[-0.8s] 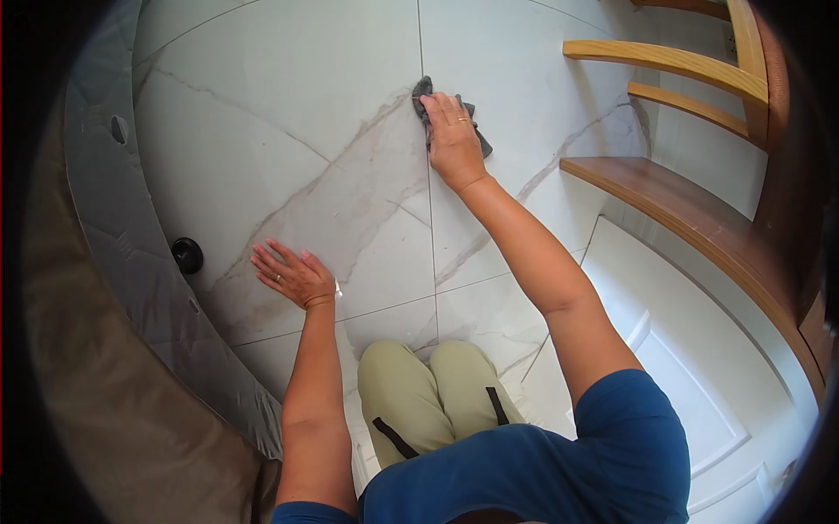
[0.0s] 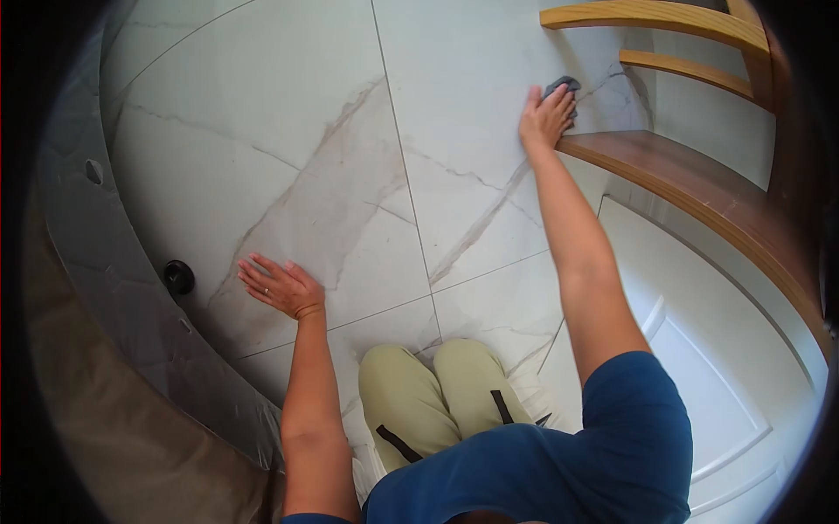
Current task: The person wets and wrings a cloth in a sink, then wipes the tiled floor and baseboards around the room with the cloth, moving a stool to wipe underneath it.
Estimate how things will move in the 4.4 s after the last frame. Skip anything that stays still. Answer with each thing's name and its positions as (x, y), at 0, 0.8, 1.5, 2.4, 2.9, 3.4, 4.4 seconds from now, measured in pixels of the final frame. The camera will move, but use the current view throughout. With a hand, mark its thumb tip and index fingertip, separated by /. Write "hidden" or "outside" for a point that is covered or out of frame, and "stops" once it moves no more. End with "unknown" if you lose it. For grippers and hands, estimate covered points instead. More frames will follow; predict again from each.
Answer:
dark gray cloth: (561, 100) (422, 203) (565, 201) (255, 309) (412, 235) (526, 231) (487, 336)
left hand: (287, 261)/(250, 252) (284, 255)/(249, 250) (323, 370)/(298, 369) (325, 368)/(298, 382) (378, 346)/(322, 365) (369, 348)/(313, 370) (396, 404)/(362, 389)
right hand: (524, 85)/(558, 81) (398, 226)/(393, 191) (536, 197)/(561, 184) (249, 329)/(233, 311) (386, 250)/(394, 224) (493, 233)/(517, 214) (477, 345)/(474, 332)

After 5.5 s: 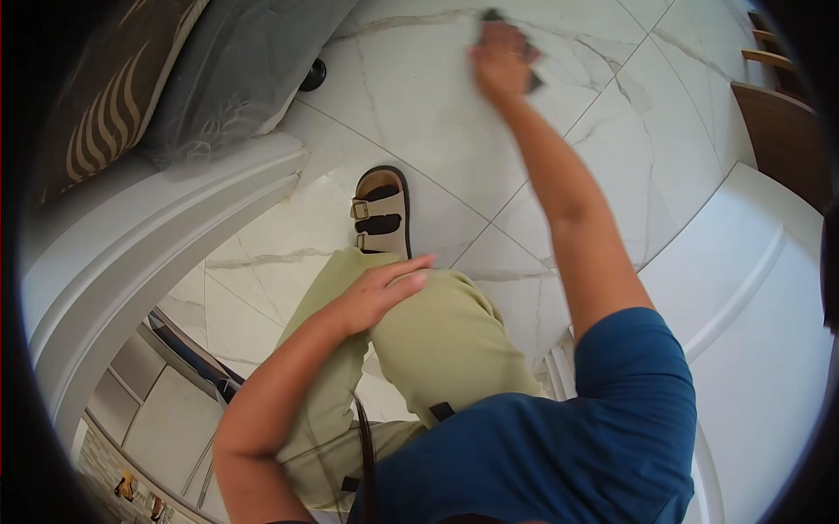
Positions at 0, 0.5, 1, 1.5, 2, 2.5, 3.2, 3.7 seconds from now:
dark gray cloth: (511, 50) (578, 144) (526, 249) (546, 181) (662, 137) (461, 187) (390, 66) outside
left hand: (419, 284)/(423, 252) (431, 306)/(447, 273) (464, 224)/(466, 204) (211, 4)/outside (241, 15)/outside (241, 19)/outside (246, 14)/outside (246, 14)/outside
right hand: (480, 53)/(498, 31) (547, 149)/(558, 124) (506, 257)/(514, 231) (526, 184)/(547, 160) (653, 114)/(669, 121) (448, 208)/(436, 180) (377, 83)/(370, 59) outside

